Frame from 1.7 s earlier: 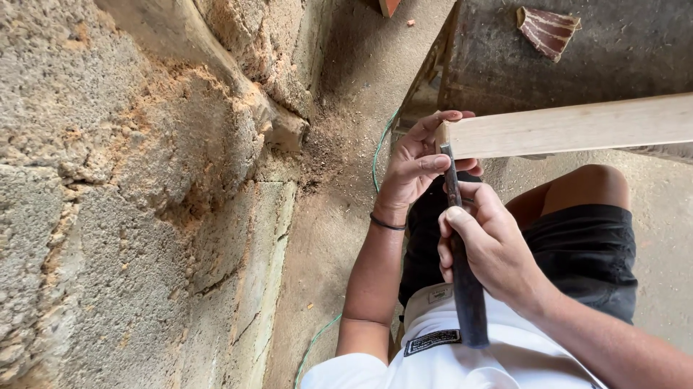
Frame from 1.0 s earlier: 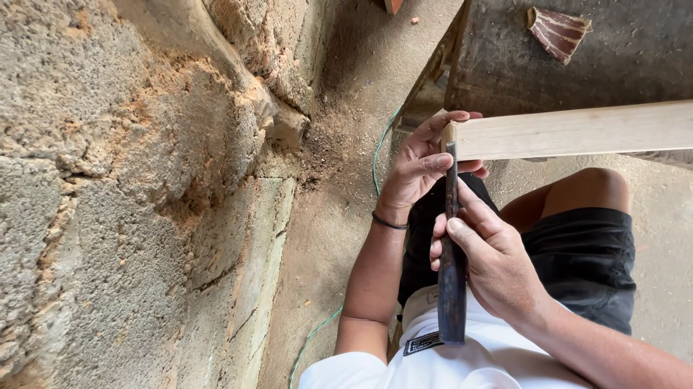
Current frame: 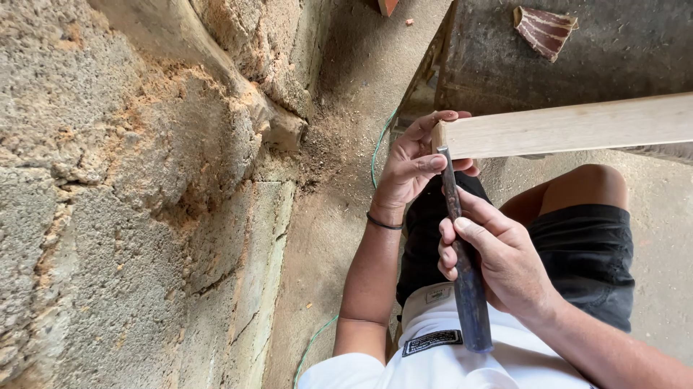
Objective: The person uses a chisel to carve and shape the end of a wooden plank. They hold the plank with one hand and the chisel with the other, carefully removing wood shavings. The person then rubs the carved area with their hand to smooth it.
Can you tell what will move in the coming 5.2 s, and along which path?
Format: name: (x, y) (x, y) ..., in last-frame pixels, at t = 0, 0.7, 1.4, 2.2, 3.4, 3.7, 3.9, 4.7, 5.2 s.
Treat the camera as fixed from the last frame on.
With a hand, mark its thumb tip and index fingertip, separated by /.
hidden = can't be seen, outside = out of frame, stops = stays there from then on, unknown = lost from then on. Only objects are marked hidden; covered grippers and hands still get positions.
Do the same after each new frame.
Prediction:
dark-handled chisel: (462, 251) (468, 245) (498, 244) (500, 253) (487, 247) (481, 243) (479, 246) (536, 203) (603, 135)
long pale wooden plank: (566, 128) (565, 125) (557, 130) (561, 128) (564, 128) (567, 127) (560, 128) (563, 130) (589, 119)
left hand: (445, 161)/(454, 118) (444, 154)/(454, 116) (418, 135)/(452, 119) (452, 172)/(453, 118) (448, 172)/(454, 118) (447, 169)/(454, 118) (446, 171)/(454, 118) (452, 155)/(453, 121) (454, 136)/(452, 104)
right hand: (458, 222)/(443, 184) (461, 219)/(447, 182) (491, 224)/(476, 181) (483, 227)/(463, 193) (474, 228)/(454, 186) (470, 225)/(451, 185) (469, 231)/(454, 190) (524, 199)/(525, 159) (549, 140)/(596, 93)

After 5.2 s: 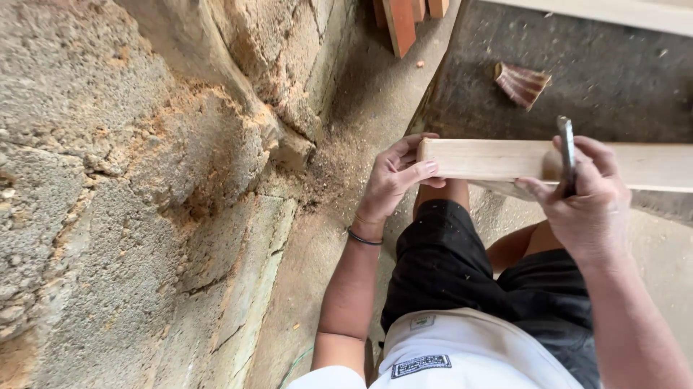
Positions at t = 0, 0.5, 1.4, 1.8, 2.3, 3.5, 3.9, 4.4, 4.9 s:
dark-handled chisel: (566, 178) (537, 132) (517, 159) (517, 161) (518, 165) (437, 182) (439, 187) (440, 185) (445, 189)
long pale wooden plank: (552, 162) (602, 131) (498, 138) (488, 141) (477, 146) (490, 150) stops
left hand: (435, 167)/(436, 139) (397, 120)/(399, 88) (373, 145)/(363, 94) (342, 121)/(361, 98) (340, 134)/(359, 106) (376, 152)/(369, 118) (384, 155)/(370, 121) (379, 150)/(371, 120) (383, 156)/(371, 123)
right hand: (520, 178)/(560, 141) (504, 141)/(523, 97) (488, 148)/(495, 118) (489, 152)/(495, 125) (488, 156)/(494, 126) (418, 171)/(414, 176) (412, 175)/(428, 191) (406, 171)/(430, 191) (411, 174)/(435, 197)

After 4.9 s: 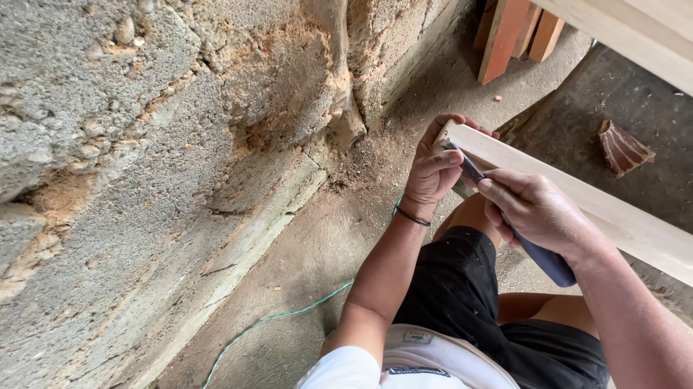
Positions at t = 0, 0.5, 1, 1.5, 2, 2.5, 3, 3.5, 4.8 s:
dark-handled chisel: (508, 212) (516, 213) (501, 198) (507, 212) (509, 220) (514, 183) (495, 204) (495, 210) (482, 204)
left hand: (460, 157)/(461, 122) (461, 156)/(460, 123) (436, 134)/(461, 125) (444, 152)/(458, 120) (456, 162)/(458, 123) (450, 140)/(459, 124) (449, 158)/(458, 121) (449, 168)/(457, 121) (450, 155)/(455, 124)
right hand: (480, 184)/(494, 215) (484, 184)/(494, 212) (474, 168)/(460, 188) (487, 195)/(467, 198) (483, 194)/(466, 204) (504, 157)/(489, 175) (487, 193)/(479, 199) (484, 194)/(492, 214) (470, 189)/(463, 203)

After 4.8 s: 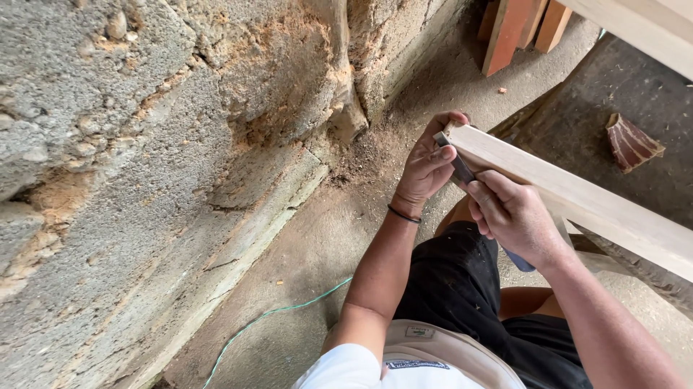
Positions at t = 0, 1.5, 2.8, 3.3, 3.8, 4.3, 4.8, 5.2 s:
dark-handled chisel: (485, 201) (473, 265) (461, 265) (452, 273) (446, 274) (448, 256) (441, 271) (441, 271)
long pale wooden plank: (570, 194) (560, 207) (549, 203) (547, 200) (539, 195) (546, 197) (540, 195) (538, 194)
left hand: (453, 151)/(458, 118) (440, 163)/(464, 154) (448, 186)/(465, 158) (444, 192)/(463, 155) (440, 190)/(463, 157) (447, 174)/(462, 158) (429, 151)/(463, 157) (436, 191)/(462, 154)
right hand: (473, 185)/(466, 200) (468, 238)/(452, 245) (456, 229)/(442, 240) (449, 233)/(434, 247) (444, 232)/(428, 245) (445, 214)/(430, 229) (440, 236)/(424, 246) (439, 233)/(424, 243)

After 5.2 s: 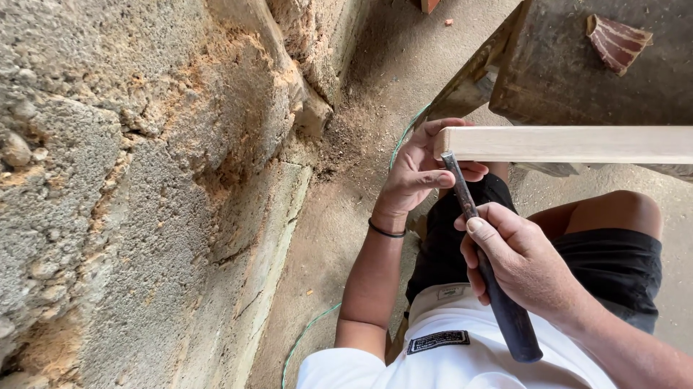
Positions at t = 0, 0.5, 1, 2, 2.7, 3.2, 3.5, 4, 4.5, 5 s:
dark-handled chisel: (487, 257) (485, 253) (487, 237) (501, 257) (554, 224) (578, 216) (557, 196) (538, 231) stops
long pale wooden plank: (565, 144) (563, 143) (580, 145) (581, 148) (568, 142) (568, 135) stops
left hand: (452, 178)/(462, 125) (453, 169)/(462, 127) (454, 150)/(458, 127) (460, 175)/(463, 126) (466, 171)/(462, 125) (473, 166)/(466, 120) (464, 155)/(467, 123) (464, 167)/(464, 120) stops
right hand: (470, 219)/(457, 234) (466, 211)/(452, 223) (465, 192)/(461, 224) (484, 219)/(467, 232) (512, 196)/(501, 217) (520, 184)/(517, 210) (499, 173)/(516, 199) (510, 204)/(480, 206) (498, 204)/(487, 219) (500, 201)/(478, 211)

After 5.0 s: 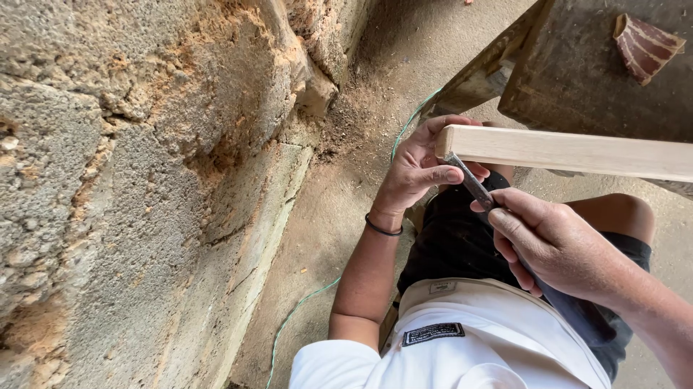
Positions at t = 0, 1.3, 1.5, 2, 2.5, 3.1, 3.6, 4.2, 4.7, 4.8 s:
dark-handled chisel: (525, 249) (501, 268) (489, 256) (489, 268) (495, 266) (489, 267) (483, 260) (485, 267) (489, 259) (492, 259)
long pale wooden plank: (566, 151) (568, 154) (573, 159) (574, 154) (576, 153) (578, 153) (587, 152) (575, 153) stops
left hand: (459, 176)/(467, 124) (451, 177)/(466, 128) (447, 165)/(467, 134) (454, 180)/(467, 125) (451, 177)/(466, 124) (451, 176)/(468, 125) (450, 167)/(465, 123) (445, 172)/(462, 121) (454, 173)/(466, 125) (456, 173)/(468, 125)
right hand: (492, 215)/(469, 221) (476, 221)/(457, 227) (469, 210)/(450, 215) (470, 225)/(453, 228) (472, 218)/(455, 227) (468, 218)/(449, 228) (464, 213)/(446, 221) (471, 230)/(454, 240) (475, 220)/(456, 224) (475, 218)/(456, 223)

